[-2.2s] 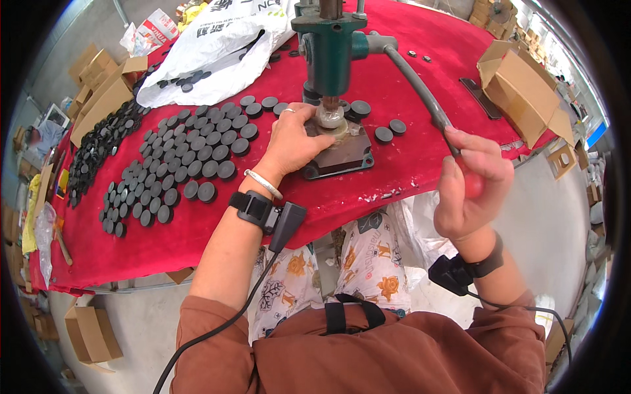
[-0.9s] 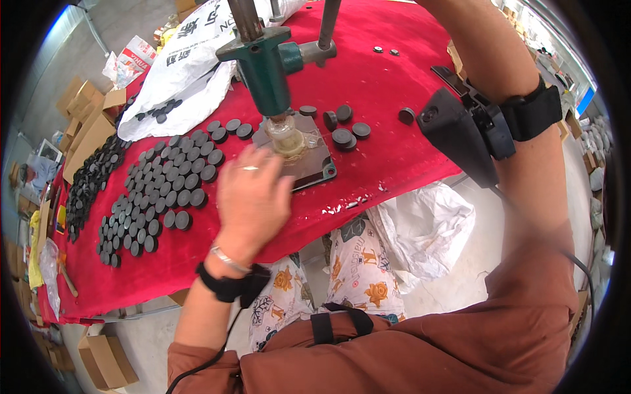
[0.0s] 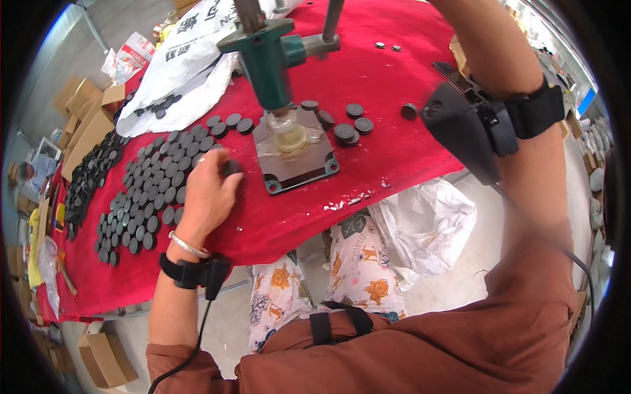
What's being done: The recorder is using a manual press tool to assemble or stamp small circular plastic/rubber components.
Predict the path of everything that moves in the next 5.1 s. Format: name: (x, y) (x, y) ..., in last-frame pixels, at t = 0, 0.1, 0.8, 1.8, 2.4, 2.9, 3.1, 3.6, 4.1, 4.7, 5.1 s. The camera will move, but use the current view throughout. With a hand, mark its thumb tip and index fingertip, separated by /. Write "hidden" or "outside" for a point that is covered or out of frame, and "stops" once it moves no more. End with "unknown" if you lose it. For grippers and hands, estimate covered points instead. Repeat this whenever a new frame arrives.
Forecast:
press lever with red knob: (335, 10) (375, 5) (399, 49) outside outside (385, 87) (376, 92) (394, 21) (385, 22) (387, 91) (389, 74)
black round cap: (232, 168) (285, 141) (298, 129) (306, 127) hidden hidden hidden hidden hidden hidden hidden
black round cap: (246, 125) (246, 125) (246, 125) (246, 125) (246, 125) (246, 125) (246, 125) (264, 128) (287, 131) (291, 133) (293, 134)
left hand: (239, 175)/(230, 149) (291, 149)/(277, 119) (303, 138)/(278, 106) (239, 146)/(224, 138) (297, 137)/(282, 111) (301, 138)/(275, 105) (284, 138)/(263, 110) (255, 131)/(262, 119) (298, 141)/(283, 110) (301, 138)/(279, 102) (242, 117)/(235, 113)

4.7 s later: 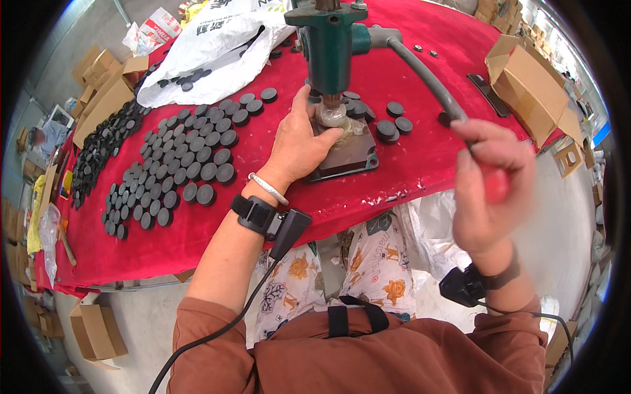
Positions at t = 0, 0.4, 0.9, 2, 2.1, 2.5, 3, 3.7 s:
press lever with red knob: (444, 97) (451, 82) (450, 14) (430, 92) (433, 91) (446, 3) (443, 3) (428, 94)
black round cap: (268, 95) (269, 95) (290, 115) (325, 123) (334, 119) (334, 119) (334, 119) hidden
black round cap: (254, 106) (254, 106) (254, 106) (254, 106) (254, 106) (258, 103) (322, 121) (330, 128)
left hand: (334, 130)/(313, 90) (271, 102)/(263, 97) (294, 126)/(287, 101) (322, 130)/(312, 97) (300, 119)/(295, 100) (261, 110)/(253, 103) (324, 130)/(313, 101) (311, 127)/(300, 93)
right hand: (457, 159)/(473, 153) (477, 130)/(492, 120) outside (438, 174)/(467, 167) (446, 166)/(470, 156) outside outside (439, 174)/(460, 170)

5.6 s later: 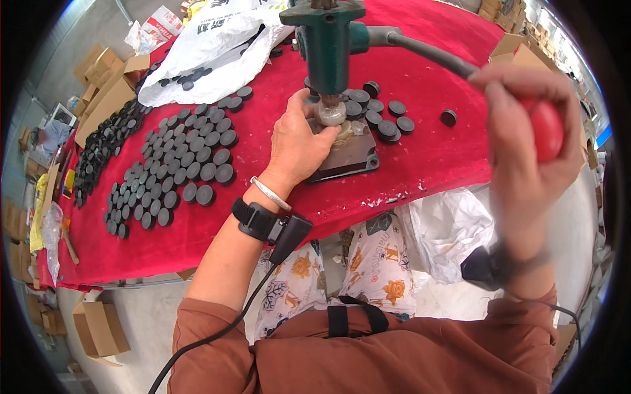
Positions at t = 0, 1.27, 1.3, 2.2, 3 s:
press lever with red knob: (458, 67) outside outside (440, 5) outside
black round cap: (245, 93) (247, 88) (246, 90) (328, 117) (335, 118)
left hand: (334, 128)/(310, 93) (252, 96)/(244, 92) (251, 97)/(244, 92) (330, 126)/(312, 88) (367, 138)/(330, 92)

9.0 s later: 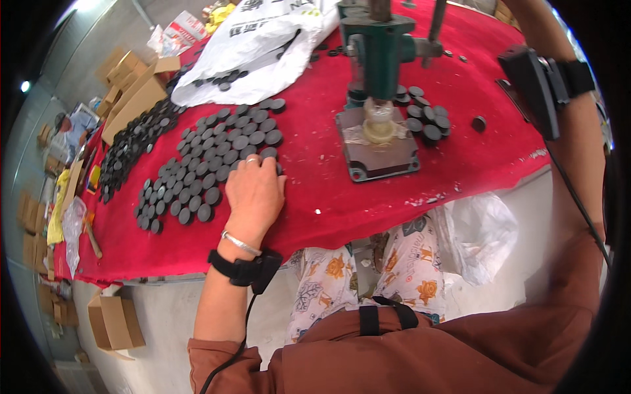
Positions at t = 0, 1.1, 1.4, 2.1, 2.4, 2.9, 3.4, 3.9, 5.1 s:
press lever with red knob: (439, 15) (436, 17) (483, 27) (481, 95) (489, 53) (495, 55) (471, 102) (500, 26) (466, 99)
black round cap: (275, 168) (367, 125) (375, 126) (377, 130) (377, 130) hidden hidden hidden hidden
black round cap: hidden hidden hidden (273, 154) (305, 149) (372, 128) (377, 130) (377, 130) hidden
black round cap: hidden hidden hidden hidden hidden (275, 139) (275, 139) (293, 134) (370, 127)
left hand: (280, 179)/(272, 165) (368, 137)/(350, 106) (378, 134)/(353, 98) (280, 155)/(266, 148) (310, 155)/(295, 134) (377, 134)/(359, 105) (354, 137)/(338, 106) (301, 140)/(286, 127) (382, 142)/(347, 100)

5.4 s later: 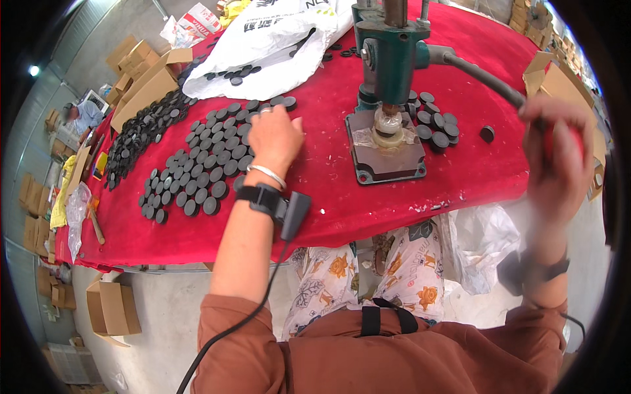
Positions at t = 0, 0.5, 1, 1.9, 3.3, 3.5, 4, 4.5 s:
press lever with red knob: (499, 87) (506, 60) (508, 59) (479, 110) (457, 29) (460, 28) (458, 29) (507, 62)
black round cap: hidden (370, 134) (383, 126) (382, 132) (401, 124) (401, 124) hidden hidden
black round cap: hidden hidden hidden hidden (359, 131) (377, 138) (380, 127) (376, 129)
left hand: (297, 121)/(281, 114) (366, 142)/(353, 112) (379, 138)/(354, 97) (384, 143)/(354, 95) (360, 137)/(361, 120) (376, 148)/(373, 133) (383, 136)/(358, 99) (385, 137)/(358, 99)
right hand: (546, 119)/(539, 106) (541, 69)/(540, 46) (541, 69)/(540, 48) (495, 199)/(505, 179) unknown

